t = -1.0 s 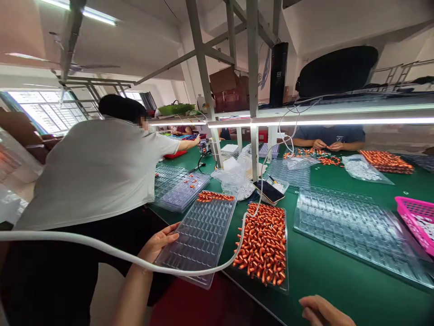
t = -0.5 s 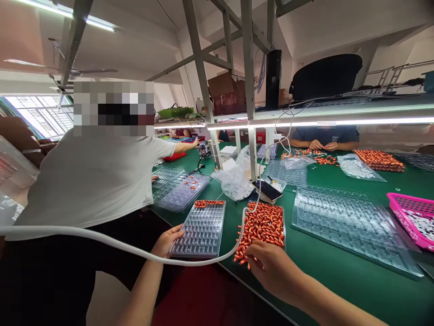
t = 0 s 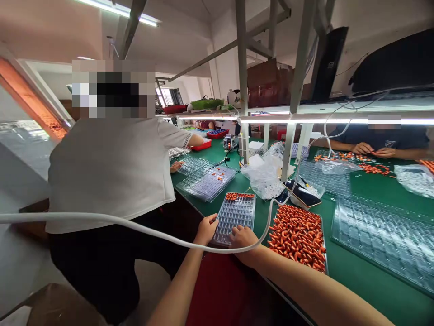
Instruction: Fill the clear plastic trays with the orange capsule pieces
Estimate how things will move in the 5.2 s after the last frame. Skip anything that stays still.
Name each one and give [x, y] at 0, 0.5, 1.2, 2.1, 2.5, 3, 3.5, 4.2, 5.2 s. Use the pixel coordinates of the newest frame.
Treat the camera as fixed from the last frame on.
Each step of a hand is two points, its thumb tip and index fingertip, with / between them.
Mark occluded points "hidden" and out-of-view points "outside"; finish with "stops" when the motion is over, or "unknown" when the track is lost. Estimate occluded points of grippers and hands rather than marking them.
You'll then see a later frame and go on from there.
clear plastic tray with a row of orange capsules: [235, 219] [233, 216] [232, 218] [234, 217] [234, 216] [234, 212] [234, 211] [235, 212] [231, 207]
left hand: [213, 213]/[215, 213] [219, 245]/[217, 244] [222, 242]/[220, 245] [225, 244]/[221, 247] [225, 239]/[222, 242] [216, 235]/[214, 238] [226, 215]/[224, 205] [225, 215]/[219, 203] [220, 209]/[216, 196]
right hand: [229, 244]/[231, 241] [232, 247]/[231, 248] [233, 239]/[236, 245] [235, 243]/[233, 245] [234, 232]/[234, 234] [232, 224]/[234, 227] [234, 229]/[234, 228] [246, 209]/[248, 206] [247, 192]/[246, 193]

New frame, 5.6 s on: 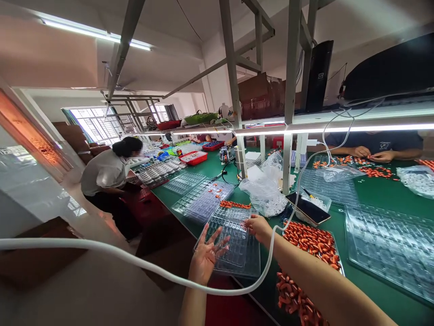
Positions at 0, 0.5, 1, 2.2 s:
clear plastic tray with a row of orange capsules: [228, 235] [239, 259] [316, 284] [315, 274]
left hand: [213, 242]/[207, 224] [212, 278]/[205, 248] [298, 309]/[269, 263] [295, 290]/[283, 298]
right hand: [244, 213]/[242, 214] [260, 241]/[267, 233] [344, 266]/[341, 253] [339, 255]/[336, 251]

